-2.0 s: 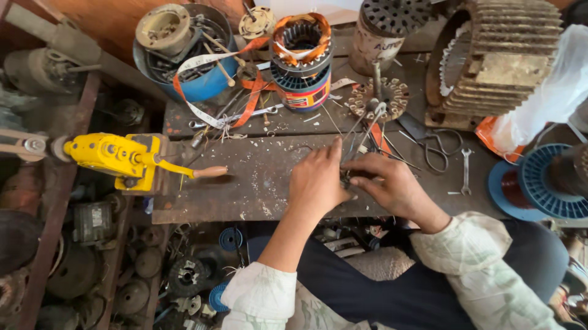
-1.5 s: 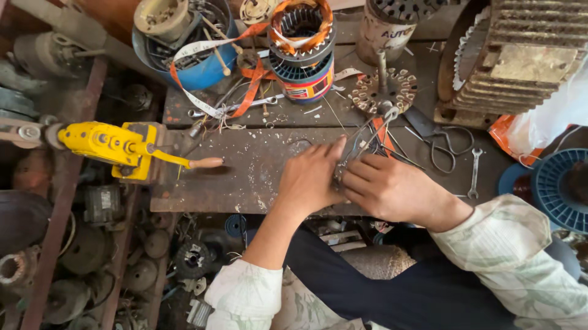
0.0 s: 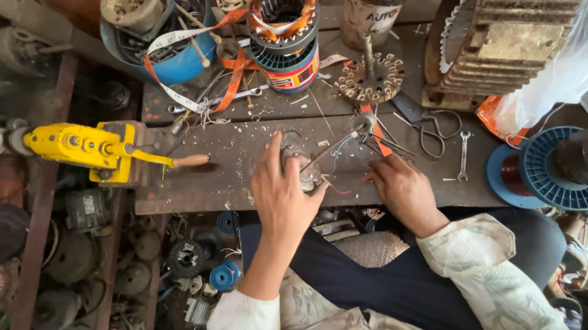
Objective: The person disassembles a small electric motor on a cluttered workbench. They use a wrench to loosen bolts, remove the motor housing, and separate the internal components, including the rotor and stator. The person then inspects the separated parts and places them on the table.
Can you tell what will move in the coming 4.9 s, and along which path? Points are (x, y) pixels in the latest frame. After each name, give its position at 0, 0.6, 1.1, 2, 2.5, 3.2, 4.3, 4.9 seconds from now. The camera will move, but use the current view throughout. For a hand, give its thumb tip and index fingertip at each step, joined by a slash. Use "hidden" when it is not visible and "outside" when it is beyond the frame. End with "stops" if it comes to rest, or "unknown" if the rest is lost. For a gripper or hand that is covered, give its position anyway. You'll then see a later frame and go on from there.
small round electric motor with wires: (303, 172) (291, 158) (296, 167) (302, 166) (305, 161) (302, 160) (298, 154) (301, 155)
small steel open-ended wrench: (463, 157) (463, 157) (463, 157) (467, 158) (352, 173) (323, 174) (327, 146) (337, 164)
metal bracket with two long rods: (342, 140) (332, 119) (337, 131) (326, 125) stops
left hand: (325, 184)/(301, 163) (312, 171)/(295, 128) (298, 156)/(296, 134) (294, 141)/(292, 138) (294, 139)/(295, 135) (293, 139)/(292, 139) (289, 127)/(286, 130) (290, 127)/(289, 129)
right hand: (372, 174)/(373, 167) (316, 161)/(317, 155) (321, 165)/(322, 160) (458, 170)/(479, 169) (363, 186)/(360, 170) (328, 189)/(331, 175) (348, 133)/(333, 123) (347, 178)/(348, 166)

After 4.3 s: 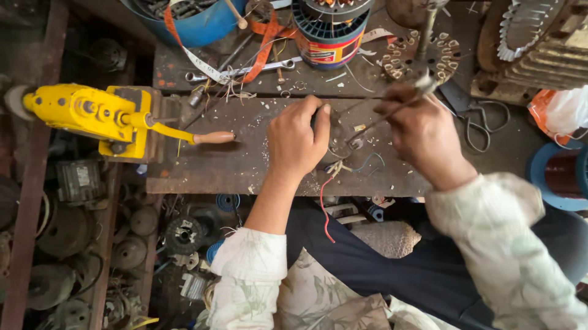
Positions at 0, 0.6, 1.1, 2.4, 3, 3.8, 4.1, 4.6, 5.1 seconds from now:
small round electric motor with wires: (334, 138) (337, 140) (335, 140) (333, 139) (335, 146) (336, 150) stops
small steel open-ended wrench: (369, 131) (385, 155) hidden (366, 158) (513, 165) (515, 176) stops
metal bracket with two long rods: (390, 103) (390, 103) (390, 103) (390, 103) (390, 103) (399, 128) stops
left hand: (327, 106)/(321, 109) (329, 105)/(325, 107) (329, 105)/(325, 108) (326, 102)/(322, 107) (326, 109)/(328, 106) (329, 126)/(332, 120) stops
right hand: (392, 117)/(379, 105) (391, 171)/(393, 157) (356, 163)/(357, 156) (378, 178)/(375, 159) (491, 182)/(511, 172) (350, 169)/(357, 156) (350, 165)/(358, 162) (350, 162)/(361, 155) (351, 162)/(358, 155)

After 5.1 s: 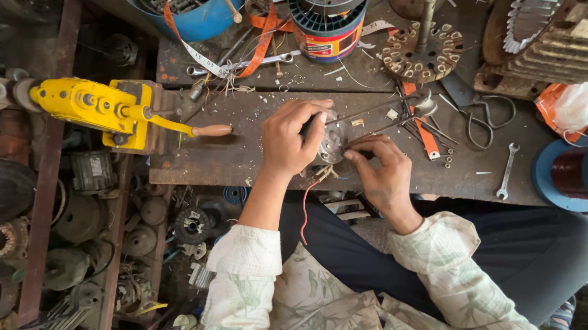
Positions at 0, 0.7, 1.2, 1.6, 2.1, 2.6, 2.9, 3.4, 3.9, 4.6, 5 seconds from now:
small steel open-ended wrench: (507, 171) (507, 171) (507, 171) (507, 171) (507, 171) (507, 171) (507, 171) (507, 171) (507, 171) (524, 178) (517, 185)
metal bracket with two long rods: (390, 115) (387, 113) (387, 113) (386, 112) (385, 111) (386, 110) (386, 110) (457, 129) (518, 145) (526, 156) (526, 156)
left hand: (322, 114)/(326, 112) (323, 115)/(327, 113) (322, 115)/(326, 111) (321, 114)/(326, 112) (322, 113)/(326, 112) (319, 111)/(325, 109) (319, 113)/(326, 110) (321, 119)/(328, 115) (326, 127)/(284, 89) (309, 116)/(310, 108) (293, 115)/(289, 116)
right hand: (346, 154)/(353, 146) (344, 152)/(356, 149) (346, 155)/(356, 146) (350, 152)/(358, 149) (346, 153)/(354, 146) (443, 157)/(448, 151) (443, 161)/(459, 143) outside (500, 182)/(509, 169) (489, 189)/(501, 191) (506, 196)/(519, 192)

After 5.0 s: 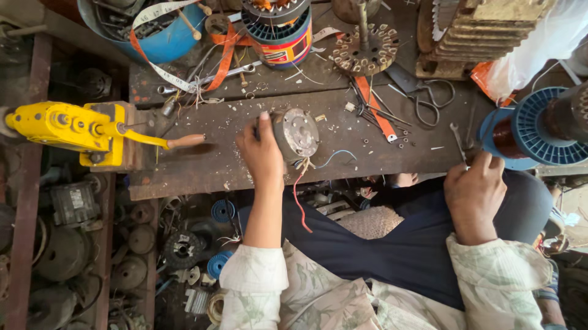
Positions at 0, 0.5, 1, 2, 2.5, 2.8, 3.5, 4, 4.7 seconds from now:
small round electric motor with wires: (294, 135) (299, 142) (296, 134) (306, 122) (315, 121) (315, 121) (313, 120) (327, 118) (332, 121)
small steel open-ended wrench: (459, 147) (458, 151) (342, 146) (350, 145) (333, 145) (326, 146) (323, 144) (330, 149) (339, 150)
long thin motor bolt: hidden hidden hidden hidden hidden (279, 107) (289, 89) (342, 81) (393, 110)
left hand: (263, 116)/(262, 120) (283, 121)/(264, 122) (245, 149)/(244, 144) (277, 148)/(269, 137) (289, 150)/(285, 126) (216, 157)/(201, 142) (281, 96)/(278, 89) (324, 97)/(327, 80) (349, 70)/(341, 64)
right hand: (463, 164)/(473, 159) (464, 176)/(462, 162) (340, 162)/(332, 150) (337, 161)/(341, 129) (322, 157)/(328, 115) (330, 159)/(329, 119) (332, 160)/(328, 120) (327, 164)/(331, 136) (326, 170)/(331, 136)

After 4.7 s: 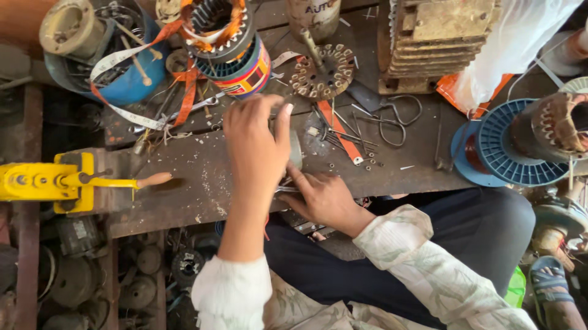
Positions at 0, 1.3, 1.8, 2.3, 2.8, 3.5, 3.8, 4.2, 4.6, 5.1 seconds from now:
small round electric motor with wires: (292, 149) (265, 156) (262, 154) (264, 154) (265, 155) (265, 156) (262, 156) (262, 157) (254, 154) (251, 158)
small steel open-ended wrench: (287, 189) (292, 162) hidden hidden hidden hidden hidden hidden (280, 173) (287, 164)
left hand: (288, 108)/(279, 102) (249, 131)/(253, 133) (247, 127)/(254, 128) (247, 130)/(253, 128) (252, 131)/(259, 129) (250, 131)/(258, 129) (248, 131)/(257, 128) (250, 132)/(257, 129) (226, 134)/(220, 126) (242, 187)/(234, 176)
right hand: (290, 199)/(290, 166) (303, 176)/(298, 164) (294, 179)/(294, 178) (282, 132)/(276, 124) (304, 146)/(296, 139) (283, 169)/(284, 170) (289, 169)/(286, 170) (285, 192)/(263, 179) (286, 172)/(280, 157) (274, 164)/(287, 159)

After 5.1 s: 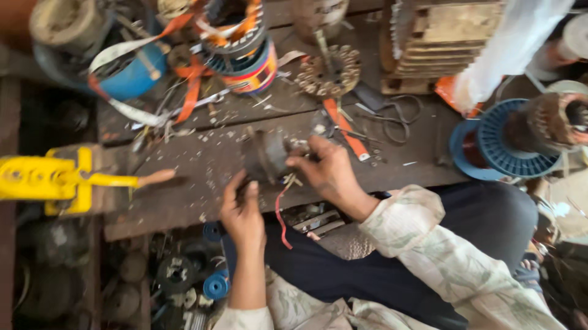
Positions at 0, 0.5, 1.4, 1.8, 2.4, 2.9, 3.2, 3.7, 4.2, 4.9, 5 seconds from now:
small round electric motor with wires: (268, 154) (261, 164) stops
small steel open-ended wrench: (303, 160) (310, 151) (312, 153) (307, 154) (307, 155) (320, 157) (340, 192) (350, 191) (340, 190) (388, 124) (385, 129)
long thin motor bolt: hidden hidden hidden hidden (244, 182) (209, 200) (276, 206) (291, 199) (294, 199) hidden hidden
left hand: (253, 186)/(244, 175) (243, 179)/(245, 181) (245, 178)/(244, 177) (242, 176)/(243, 176) (242, 178)/(242, 177) (189, 200)/(194, 202) (250, 209)/(251, 212) (265, 199)/(261, 203) (274, 205)/(266, 204) (305, 144)/(270, 124) (303, 129)/(259, 111)
right hand: (289, 161)/(301, 156) (288, 167)/(295, 160) (291, 166)/(296, 161) (291, 167)/(299, 162) (291, 168)/(297, 160) (299, 174)/(300, 165) (311, 206)/(307, 196) (316, 197)/(313, 186) (327, 189)/(319, 184) (384, 129)/(392, 126) (382, 129)/(390, 127)

